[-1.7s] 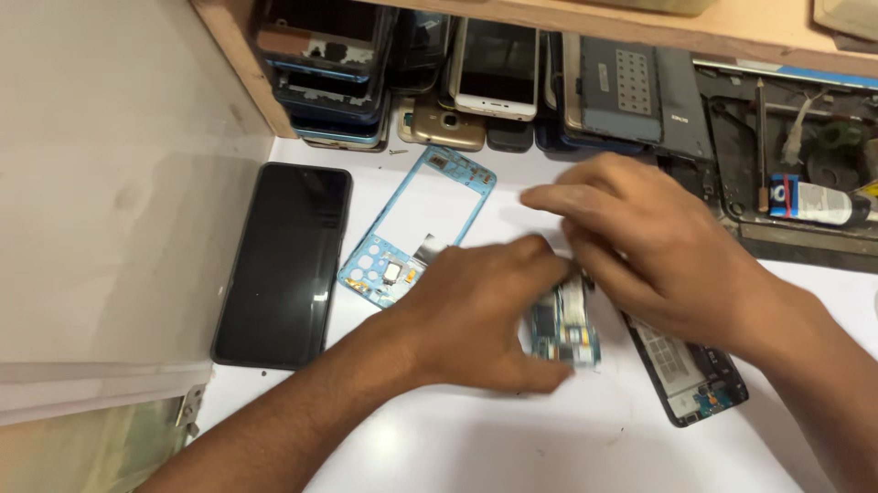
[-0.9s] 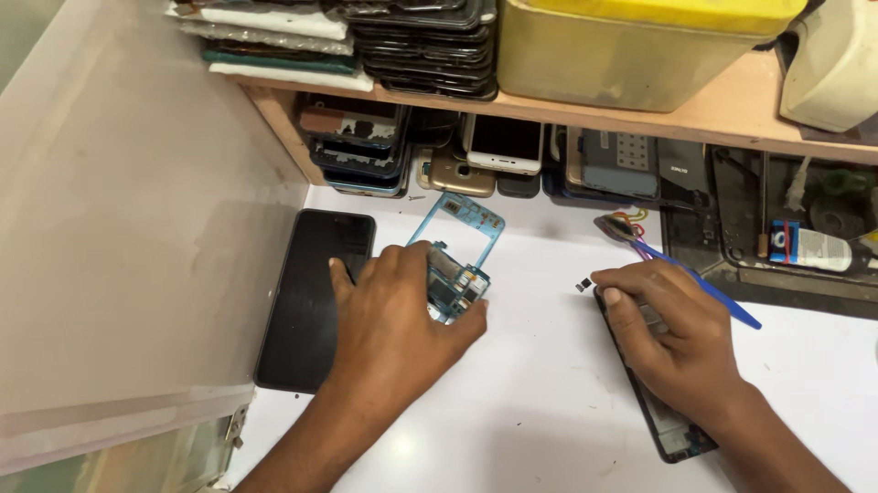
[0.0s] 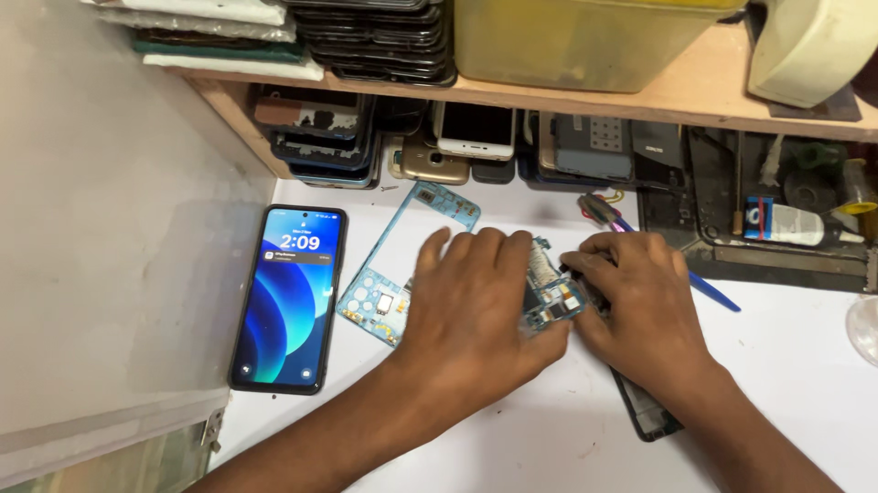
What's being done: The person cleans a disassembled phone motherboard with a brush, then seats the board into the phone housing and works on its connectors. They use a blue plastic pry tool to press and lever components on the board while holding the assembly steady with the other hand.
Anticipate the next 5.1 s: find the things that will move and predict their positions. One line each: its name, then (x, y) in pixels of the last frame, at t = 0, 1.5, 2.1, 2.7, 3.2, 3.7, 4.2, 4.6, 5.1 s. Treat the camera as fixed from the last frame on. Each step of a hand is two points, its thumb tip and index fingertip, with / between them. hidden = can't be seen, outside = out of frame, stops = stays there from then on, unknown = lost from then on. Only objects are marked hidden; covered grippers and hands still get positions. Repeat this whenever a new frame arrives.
blue phone motherboard: (549, 290) (538, 299) (539, 283) (544, 277) (540, 274) (535, 279) (541, 281) (540, 281) (531, 282)
small black camera module: hidden (575, 276) (592, 265) (596, 265) (587, 269) stops
left hand: (559, 329)/(521, 259) (527, 267)/(534, 270) (516, 271)/(512, 266) (525, 278)/(529, 261) (521, 276)/(526, 260) (519, 281)/(528, 260) (515, 278)/(532, 261) (510, 271)/(528, 261) (508, 274)/(522, 264)
right hand: (581, 302)/(569, 263) (581, 286)/(587, 276) (601, 278)/(606, 264) (603, 275)/(604, 242) (597, 281)/(596, 257) stops

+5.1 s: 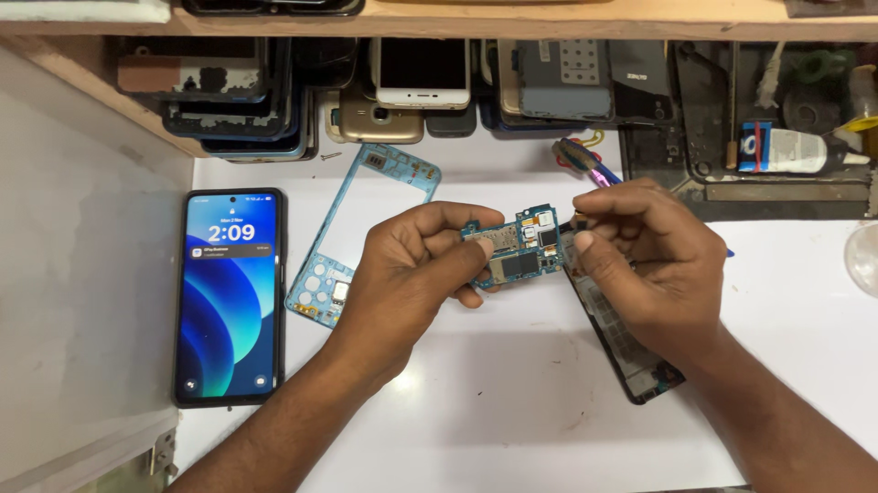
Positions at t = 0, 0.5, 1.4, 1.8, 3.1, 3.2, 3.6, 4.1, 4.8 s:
blue phone motherboard: (513, 249) (514, 250) (503, 254) (502, 254) (486, 225) (489, 224) (491, 225) (506, 228) (509, 230)
small black camera module: (575, 227) (577, 225) (578, 227) (578, 223) hidden hidden hidden (570, 205) (572, 215)
left hand: (485, 245)/(500, 229) (489, 249)/(502, 230) (487, 250)/(493, 233) (488, 249)/(490, 230) (465, 233)/(471, 191) (461, 234)/(474, 192) (457, 239)/(473, 195) (462, 249)/(482, 197) (455, 234)/(482, 200)
right hand: (587, 240)/(583, 206) (583, 240)/(582, 207) (584, 242)/(577, 213) (591, 226)/(573, 216) (532, 249)/(531, 226) (534, 252)/(530, 227) (524, 259)/(519, 239) (579, 215)/(580, 204) (585, 222)/(578, 210)

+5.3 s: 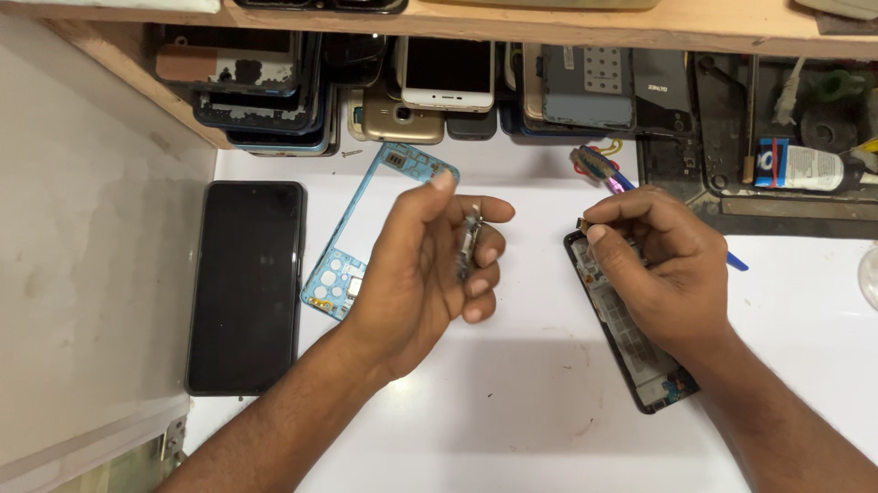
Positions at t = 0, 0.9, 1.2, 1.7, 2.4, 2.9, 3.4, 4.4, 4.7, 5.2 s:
blue phone motherboard: (469, 244) (499, 278) (498, 283) (503, 268) (513, 273) (513, 277) (512, 280) (512, 284) (507, 281) (499, 260)
small black camera module: (583, 223) (594, 227) (589, 230) (569, 261) (546, 272) (544, 275) (543, 278) (545, 283) (542, 280) (534, 248)
left hand: (443, 188)/(505, 220) (504, 250)/(506, 259) (502, 285)/(508, 276) (514, 281)/(519, 260) (519, 298)/(523, 277) (523, 299)/(528, 280) (527, 299)/(527, 285) (531, 297)/(531, 289) (527, 295)/(527, 290) (506, 251)/(514, 250)
right hand: (597, 235)/(592, 220) (607, 238)/(600, 214) (603, 241)/(597, 222) (585, 269)/(582, 249) (553, 287)/(553, 267) (550, 289)/(554, 270) (548, 293)/(555, 276) (558, 300)/(562, 269) (564, 298)/(566, 263) (543, 302)/(544, 297)

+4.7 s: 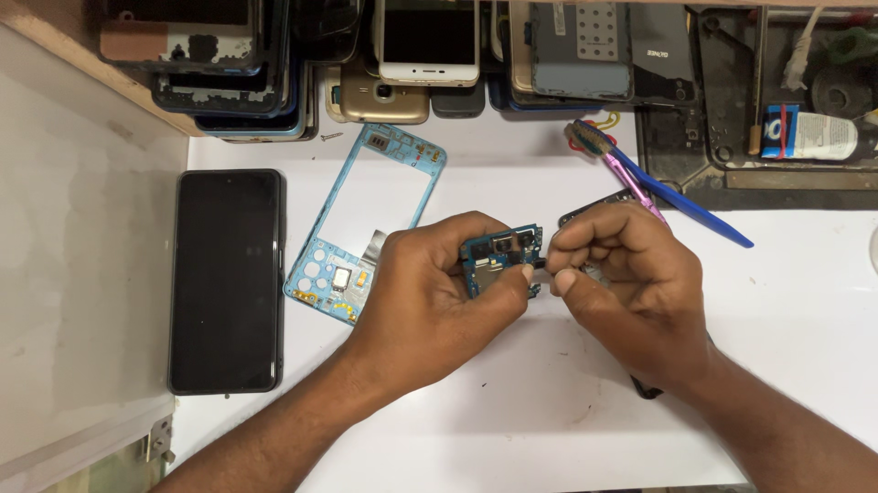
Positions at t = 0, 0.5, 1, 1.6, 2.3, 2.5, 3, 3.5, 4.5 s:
blue phone motherboard: (502, 263) (495, 241) (512, 249) (515, 250) (470, 209) (473, 208) (474, 209) (485, 216) (501, 224)
small black camera module: (540, 262) (530, 228) (539, 220) (542, 217) (467, 162) (469, 164) (469, 167) (470, 176) (479, 192)
black phone housing with gray interior: (628, 292) (628, 292) (628, 292) (628, 292) (628, 292) (628, 292) (633, 296) (560, 327) (541, 329)
left hand: (524, 277)/(524, 272) (500, 232)/(509, 231) (462, 201)/(497, 225) (475, 208)/(539, 247) (416, 186)/(495, 147) (422, 185)/(495, 153) (423, 177)/(496, 158) (441, 194)/(494, 162) (472, 235)/(497, 162)
right hand: (564, 280)/(565, 243) (543, 284)/(543, 279) (574, 263)/(567, 267) (577, 258)/(568, 260) (640, 272)/(678, 232) (634, 312)/(691, 249) (616, 338)/(685, 272) (569, 376)/(583, 295) (586, 331)/(540, 306)

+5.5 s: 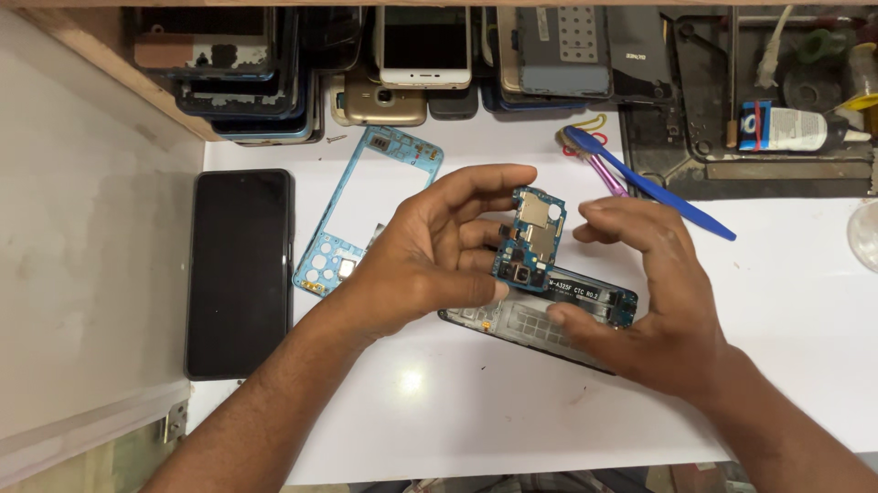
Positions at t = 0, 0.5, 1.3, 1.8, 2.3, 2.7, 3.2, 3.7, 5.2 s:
blue phone motherboard: (531, 240) (540, 254) (578, 214) (491, 270) (470, 287) (479, 283) stops
small black camera module: (505, 231) (514, 246) (556, 198) (464, 259) (445, 280) (454, 275) stops
left hand: (499, 294)/(528, 175) (502, 306)/(541, 190) (463, 222)/(464, 196) (442, 189)/(453, 191) (441, 193)/(451, 187) (441, 192)/(451, 182) (442, 194)/(449, 181) (443, 194)/(450, 183) (456, 233)/(455, 199)
right hand: (556, 310)/(590, 215) (545, 315)/(584, 215) (578, 272)/(625, 180) (514, 325)/(518, 223) (497, 339)/(497, 244) (503, 333)/(504, 242) (509, 333)/(508, 241) (505, 335)/(505, 243) (527, 316)/(496, 295)

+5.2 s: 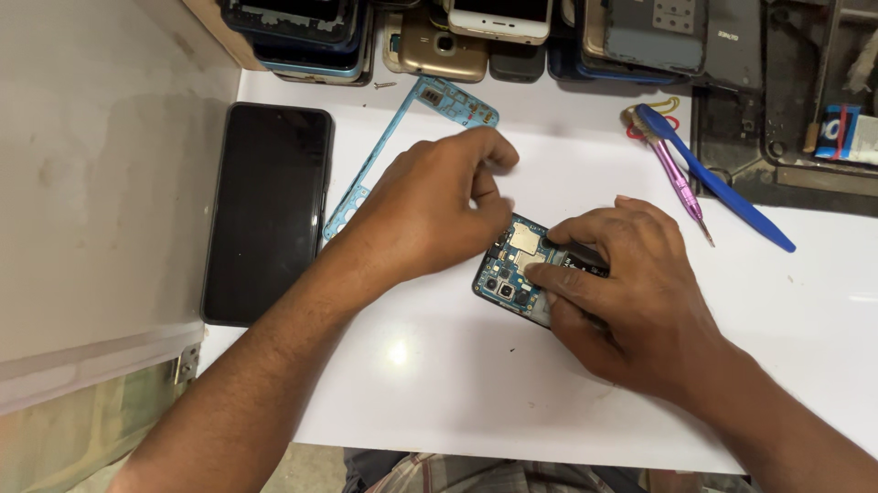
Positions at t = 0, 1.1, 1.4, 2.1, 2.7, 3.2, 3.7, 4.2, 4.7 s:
left hand: (500, 205)/(500, 169) (480, 250)/(500, 195) (475, 247)/(501, 197) (509, 248)/(504, 202) (514, 254)/(505, 214) (514, 254)/(508, 217) (513, 254)/(507, 220) (512, 254)/(509, 222) (506, 247)/(508, 184)
right hand: (562, 303)/(533, 277) (581, 294)/(543, 273) (577, 294)/(540, 273) (577, 296)/(539, 273) (576, 296)/(537, 273) (609, 262)/(571, 233) (598, 269)/(565, 238) (591, 272)/(546, 234) (578, 264)/(527, 229)

